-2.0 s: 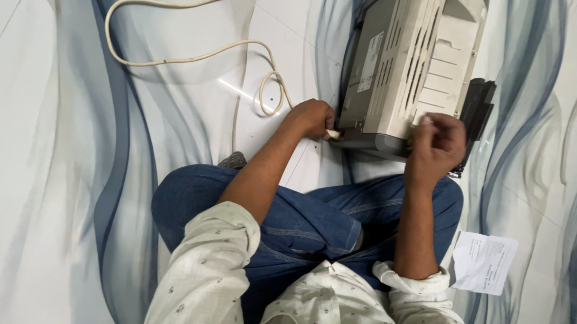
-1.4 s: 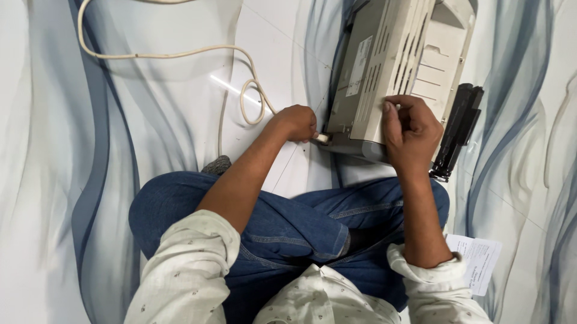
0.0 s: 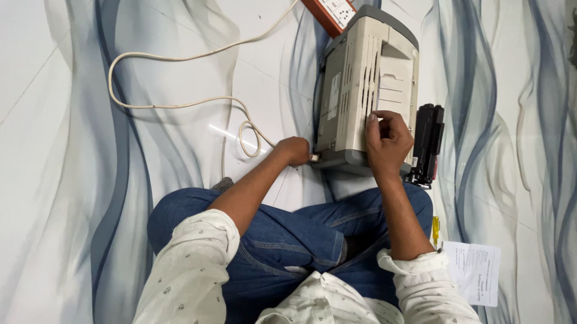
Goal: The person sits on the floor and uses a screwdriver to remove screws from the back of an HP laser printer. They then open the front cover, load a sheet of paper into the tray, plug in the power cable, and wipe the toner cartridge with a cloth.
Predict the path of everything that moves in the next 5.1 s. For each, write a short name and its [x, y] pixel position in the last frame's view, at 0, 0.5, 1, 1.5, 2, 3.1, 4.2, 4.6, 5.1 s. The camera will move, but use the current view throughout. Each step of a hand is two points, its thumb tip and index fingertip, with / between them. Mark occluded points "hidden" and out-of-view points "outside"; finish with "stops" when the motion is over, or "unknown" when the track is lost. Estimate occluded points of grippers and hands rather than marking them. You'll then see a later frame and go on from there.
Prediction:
beige and grey laser printer: [368, 90] [364, 86] [356, 82] [369, 64] [360, 66] [339, 75] [328, 87] [333, 80] [328, 61]
cream power cable: [153, 107] [151, 111] [149, 122] outside stops
left hand: [309, 158]/[300, 158] [308, 158]/[300, 162] [304, 154]/[300, 154] [290, 109]/[288, 94] [305, 109]/[301, 92] [320, 105]/[274, 49] [282, 68]/[260, 10] [284, 50]/[264, 16] [282, 38]/[270, 14]
right hand: [372, 114]/[373, 113] [348, 158]/[369, 126] [335, 149]/[357, 122] [336, 129]/[365, 94] [319, 123]/[349, 86] [389, 61]/[412, 52] [373, 114]/[399, 113] [359, 6]/outside [344, 21]/outside

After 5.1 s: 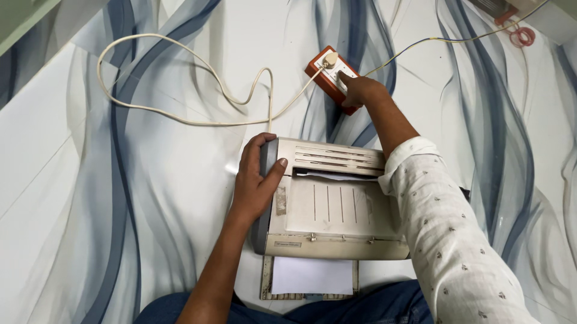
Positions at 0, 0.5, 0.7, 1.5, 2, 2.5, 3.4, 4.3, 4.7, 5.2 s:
beige and grey laser printer: [332, 200] [336, 201] [330, 205] [319, 193] stops
black toner cartridge: hidden hidden hidden [441, 225] [490, 250] [450, 305] outside outside outside [335, 266]
white wiping cloth: hidden hidden hidden hidden hidden hidden hidden [453, 271] [403, 273] [340, 294]
left hand: [282, 161]/[270, 136] [283, 163]/[273, 140] [274, 164]/[262, 140] outside/[343, 296] outside/[405, 308] [377, 263]/[378, 245] [356, 306]/[382, 271] [338, 307]/[393, 295] [330, 280]/[380, 274] [293, 234]/[327, 219]
right hand: [348, 106]/[341, 72] [354, 92]/[360, 70] [396, 137]/[416, 98] [396, 233]/[434, 220] [473, 234]/[450, 226] [387, 311]/[394, 275] outside [452, 278]/[474, 256] [425, 263]/[411, 248] [361, 319]/[340, 303]

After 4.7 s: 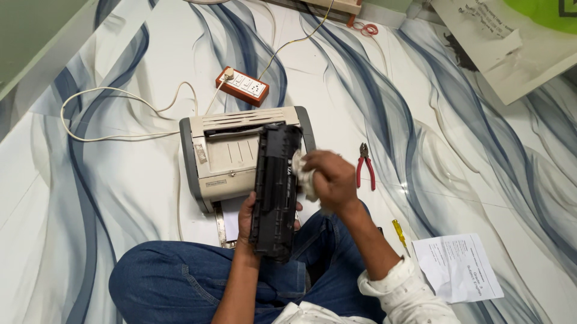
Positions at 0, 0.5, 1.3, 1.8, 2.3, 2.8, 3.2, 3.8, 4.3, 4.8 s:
black toner cartridge: [276, 192] [249, 175] [252, 174] [275, 182] [273, 178] [268, 173] [274, 172] [282, 188] [264, 167] [274, 164]
white wiping cloth: [305, 175] [261, 198] [271, 208] [283, 174] [277, 132] [316, 206] [284, 192] [294, 131] [268, 223] [272, 223]
left hand: [250, 190]/[288, 179] [232, 186]/[255, 170] [235, 186]/[261, 165] [258, 185]/[274, 177] [256, 181]/[277, 179] [248, 179]/[269, 180] [242, 184]/[274, 177] [268, 191]/[289, 194] [245, 179]/[273, 159] [258, 174]/[266, 157]
right hand: [317, 163]/[300, 155] [286, 213]/[258, 200] [291, 225]/[271, 215] [300, 190]/[284, 171] [293, 151]/[278, 129] [325, 205]/[316, 193] [296, 214]/[284, 196] [303, 146]/[295, 129] [293, 237]/[273, 236] [290, 234]/[274, 234]

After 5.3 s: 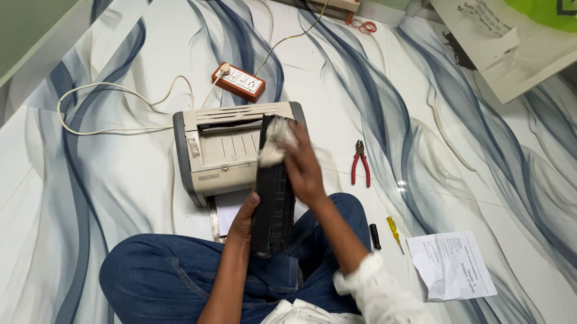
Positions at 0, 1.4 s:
white wiping cloth: [275, 142] [272, 126]
left hand: [254, 198]/[273, 185] [267, 203]/[281, 189]
right hand: [286, 156]/[275, 144] [285, 147]/[276, 129]

